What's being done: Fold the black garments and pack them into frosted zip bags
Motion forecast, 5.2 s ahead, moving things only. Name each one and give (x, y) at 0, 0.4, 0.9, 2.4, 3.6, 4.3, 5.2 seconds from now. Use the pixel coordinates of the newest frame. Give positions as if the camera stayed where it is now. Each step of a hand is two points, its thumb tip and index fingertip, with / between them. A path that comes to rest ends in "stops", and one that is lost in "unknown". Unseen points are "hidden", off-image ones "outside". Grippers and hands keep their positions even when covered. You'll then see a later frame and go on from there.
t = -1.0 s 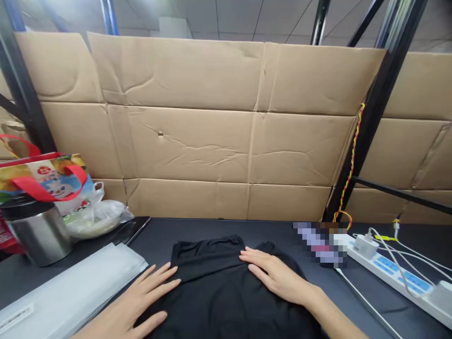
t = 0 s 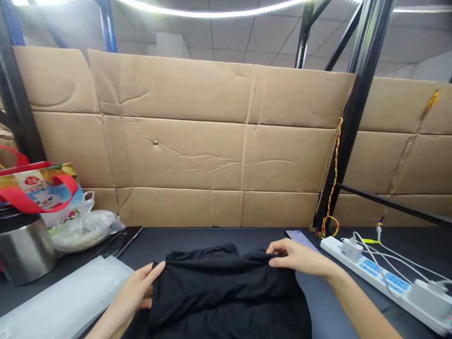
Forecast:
black garment: (222, 281) (215, 280) (224, 279) (206, 283) (190, 291) (200, 279) (200, 307)
frosted zip bag: (67, 301) (67, 301) (67, 301) (67, 301) (67, 301) (31, 331) (183, 278)
right hand: (271, 264)/(268, 265) (227, 286)/(222, 252) (280, 274)/(257, 261) (242, 260)/(252, 275) (189, 318)/(188, 274) (211, 290)/(195, 266) (218, 306)/(195, 293)

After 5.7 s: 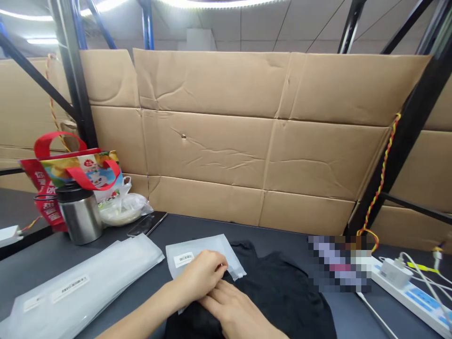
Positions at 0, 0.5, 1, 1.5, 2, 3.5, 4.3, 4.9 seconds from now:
black garment: (215, 292) (221, 276) (225, 263) (219, 262) (219, 257) (199, 226) stops
black garment: (205, 323) (205, 323) (205, 323) (205, 323) (205, 323) (232, 288) (230, 307) (233, 310)
frosted zip bag: (205, 259) (219, 257) (223, 259) (218, 262) (219, 257) (199, 227) stops
left hand: (226, 265)/(229, 278) (230, 262)/(234, 271) (224, 267)/(230, 269) (221, 291)/(227, 287) (226, 284)/(229, 291) (200, 246)/(201, 243) (184, 297)/(203, 284) (192, 259)/(202, 255)

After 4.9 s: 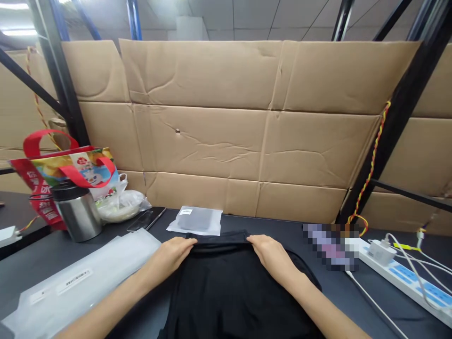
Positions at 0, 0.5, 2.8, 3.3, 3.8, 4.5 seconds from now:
black garment: (226, 287) (223, 285) (243, 263) (232, 256) (242, 256) (240, 253)
left hand: (191, 250)/(200, 246) (207, 256)/(218, 247) (197, 232)/(191, 243) (194, 245)/(200, 235) (228, 261)/(240, 244) (242, 271)/(261, 257)
right hand: (257, 246)/(245, 244) (236, 247)/(231, 237) (275, 258)/(270, 262) (264, 235)/(263, 238) (271, 272)/(254, 245) (289, 243)/(273, 231)

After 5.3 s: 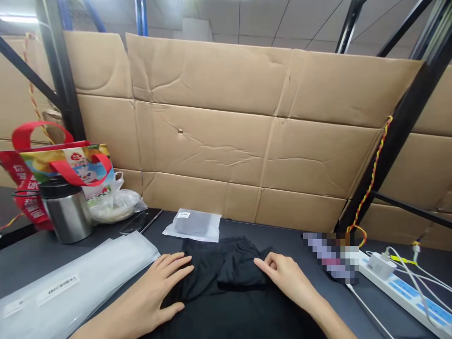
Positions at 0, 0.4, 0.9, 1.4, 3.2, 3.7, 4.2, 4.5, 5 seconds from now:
black garment: (222, 269) (234, 264) (215, 277) (221, 272) hidden (208, 271) (211, 265) (207, 265) (202, 265)
frosted zip bag: (81, 281) (81, 281) (81, 281) (75, 287) (200, 272) (201, 268) (206, 268) (203, 267) (200, 267)
left hand: (179, 298)/(198, 268) (197, 288)/(212, 277) (207, 280)/(213, 282) (168, 267)/(167, 265) (223, 269)/(226, 281) (219, 268)/(219, 279) (211, 284)/(226, 264) (225, 285)/(232, 282) (242, 273)/(241, 274)
right hand: (258, 257)/(268, 272) (268, 249)/(271, 255) (220, 283)/(219, 258) (238, 289)/(213, 258) unknown

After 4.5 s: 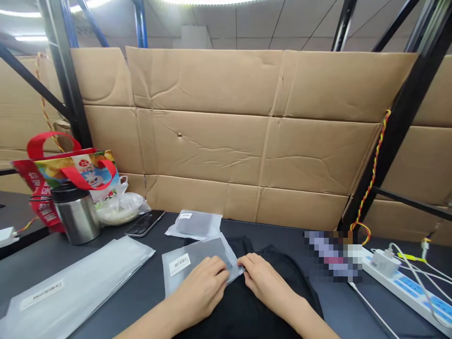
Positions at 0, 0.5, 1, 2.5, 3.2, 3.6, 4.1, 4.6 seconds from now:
black garment: (205, 263) (201, 263) (202, 262) hidden (200, 221) stops
black garment: (230, 313) (230, 313) (230, 313) (230, 313) (221, 287) (225, 298) (220, 305) (219, 304)
frosted zip bag: (201, 265) (198, 265) (200, 264) hidden (198, 222) stops
left hand: (223, 283)/(230, 280) (240, 271)/(240, 273) (173, 304)/(178, 316) unknown
right hand: (250, 273)/(238, 272) (247, 268)/(244, 276) (245, 268)/(245, 279) (231, 301)/(224, 272) (244, 240)/(239, 238) (263, 268)/(243, 261) (243, 282)/(235, 268) (244, 277)/(235, 267)

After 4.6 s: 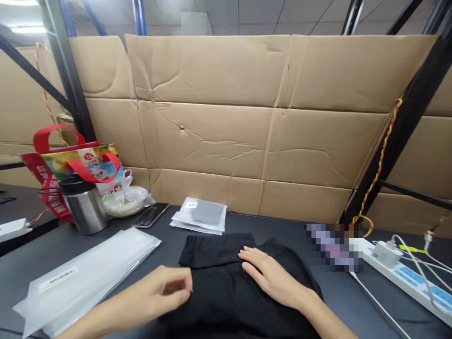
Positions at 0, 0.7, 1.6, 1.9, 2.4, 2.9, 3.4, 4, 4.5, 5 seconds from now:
black garment: (225, 287) (234, 262) (237, 259) (236, 257) (230, 260) (220, 261) (223, 260) (221, 259) (215, 268) (211, 263)
right hand: (247, 264)/(239, 255) (268, 232)/(265, 225) (297, 268)/(270, 247) (294, 247)/(270, 235) (244, 263)/(240, 242) (246, 256)/(240, 248) (255, 244)/(264, 251) (235, 243)/(235, 238) (216, 312)/(214, 248) (231, 277)/(213, 244)

